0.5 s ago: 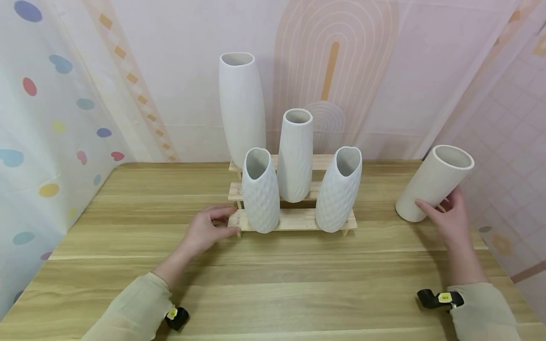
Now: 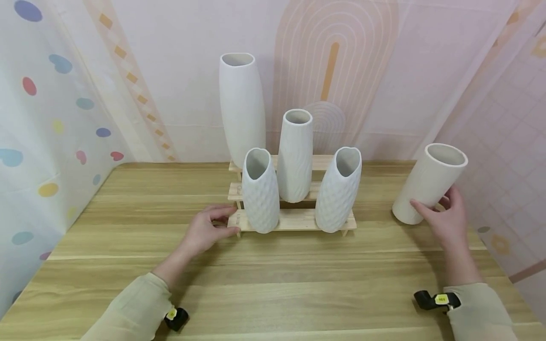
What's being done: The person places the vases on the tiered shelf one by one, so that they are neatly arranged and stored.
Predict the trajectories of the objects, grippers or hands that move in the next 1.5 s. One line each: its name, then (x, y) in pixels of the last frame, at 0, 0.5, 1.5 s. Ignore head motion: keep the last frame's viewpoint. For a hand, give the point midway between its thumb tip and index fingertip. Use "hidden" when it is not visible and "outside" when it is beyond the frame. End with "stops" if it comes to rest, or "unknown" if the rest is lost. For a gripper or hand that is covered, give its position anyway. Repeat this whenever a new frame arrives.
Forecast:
smooth cream cylindrical vase: (429, 184) (415, 136) (355, 121)
right hand: (408, 187) (389, 148) (341, 134)

